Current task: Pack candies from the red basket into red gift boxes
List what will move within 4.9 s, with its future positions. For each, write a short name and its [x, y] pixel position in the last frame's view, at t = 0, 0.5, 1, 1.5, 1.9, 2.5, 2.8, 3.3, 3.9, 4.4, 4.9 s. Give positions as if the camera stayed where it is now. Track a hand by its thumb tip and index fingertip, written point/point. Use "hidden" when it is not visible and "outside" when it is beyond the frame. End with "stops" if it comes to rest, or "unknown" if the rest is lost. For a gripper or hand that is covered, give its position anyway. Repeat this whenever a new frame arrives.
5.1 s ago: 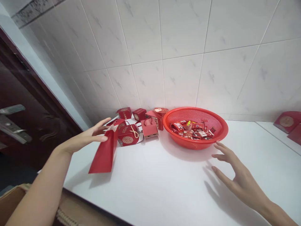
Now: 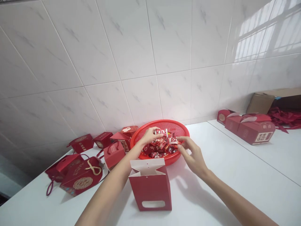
red plastic basket of candies: [160, 141] [160, 141] [160, 141] [161, 139] [161, 136] [159, 131] [158, 128] [157, 124] stops
red candy packet with gold floral pattern: hidden hidden hidden hidden hidden hidden hidden hidden hidden [169, 134] [175, 151]
left hand: [165, 135]/[162, 133] [162, 128]/[162, 126] [162, 142]/[161, 142] [169, 150]/[166, 136] [168, 145]/[165, 133] [164, 139]/[163, 136] [162, 137]/[162, 133] [161, 133]/[161, 130] [161, 132]/[161, 131] [151, 135]/[156, 134] [149, 152]/[154, 141]
right hand: [178, 143]/[176, 140] [161, 136]/[162, 133] [168, 131]/[171, 129] [172, 140]/[175, 138] [171, 139]/[172, 135] [166, 138]/[165, 136] [165, 137]/[163, 134] [163, 132]/[162, 131] [163, 132]/[161, 131] [165, 134]/[165, 134] [171, 152]/[172, 151]

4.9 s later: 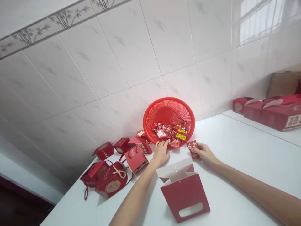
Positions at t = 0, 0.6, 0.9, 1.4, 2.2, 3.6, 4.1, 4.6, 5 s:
red plastic basket of candies: [169, 123] [165, 126] [163, 127] [168, 143] [170, 146] stops
red candy packet with gold floral pattern: [193, 149] [197, 148] [197, 146] [209, 163] [209, 174] [211, 165] [212, 164] [210, 162] [208, 159]
left hand: [167, 152]/[169, 141] [165, 154]/[170, 144] [165, 156]/[173, 149] [176, 175]/[179, 156] [182, 160]/[183, 139] [184, 160]/[189, 149] [179, 141]/[177, 135] [178, 139]/[177, 135] [173, 140]/[177, 139]
right hand: [190, 150]/[190, 149] [193, 145]/[193, 145] [194, 143]/[192, 142] [206, 158]/[201, 159] [204, 168]/[201, 172] [208, 162]/[203, 162] [209, 162]/[204, 162] [211, 164]/[204, 159] [209, 161]/[199, 153]

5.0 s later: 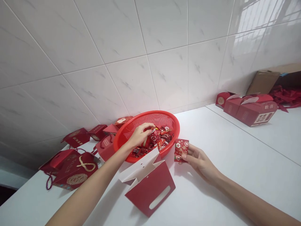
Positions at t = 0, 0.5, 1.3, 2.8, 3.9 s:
red candy packet with gold floral pattern: [182, 151] [182, 152] [184, 147] [194, 149] [192, 144]
dark red candy with white round emblem: hidden hidden [172, 134] [184, 141] [181, 145]
right hand: [181, 154]/[175, 145] [181, 153]/[175, 145] [185, 148]/[179, 143] [191, 147]/[186, 146] [189, 150]/[184, 143]

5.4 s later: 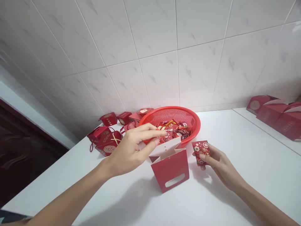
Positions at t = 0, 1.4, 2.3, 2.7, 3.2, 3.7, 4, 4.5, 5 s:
red candy packet with gold floral pattern: [202, 153] [203, 150] [173, 141] [168, 140] [172, 133] [165, 148] [158, 140] [160, 142] [156, 147]
small orange-red candy packet: [162, 136] [164, 152] [161, 150] [157, 149] [164, 151] hidden hidden hidden hidden
left hand: [159, 138]/[168, 134] [158, 155]/[167, 161] [157, 162]/[158, 149] [156, 151]/[159, 148] [159, 154]/[164, 145] [156, 152]/[158, 141] [150, 142]/[153, 141] [151, 144]/[151, 145] [151, 143]/[157, 143]
right hand: [199, 152]/[199, 155] [202, 151]/[199, 150] [164, 145]/[164, 138] [159, 147]/[162, 139] [169, 144]/[179, 143] [169, 160]/[161, 142] [163, 150]/[160, 141] [165, 152]/[177, 153] [162, 145]/[171, 154]

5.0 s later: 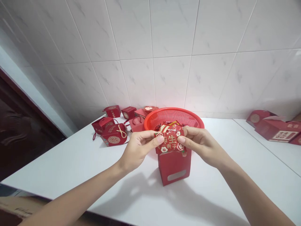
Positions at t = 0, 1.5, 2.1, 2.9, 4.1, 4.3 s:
red candy packet with gold floral pattern: [170, 141] [177, 136] [176, 139] [173, 150] hidden hidden
left hand: [166, 137]/[169, 139] [164, 143]/[170, 144] [165, 147]/[171, 139] [165, 151]/[170, 138] [166, 151]/[170, 133] [165, 148]/[168, 145]
right hand: [178, 139]/[183, 149] [187, 133]/[189, 141] [187, 139]/[185, 139] [182, 149]/[179, 153] [186, 150]/[178, 132] [184, 146]/[179, 142]

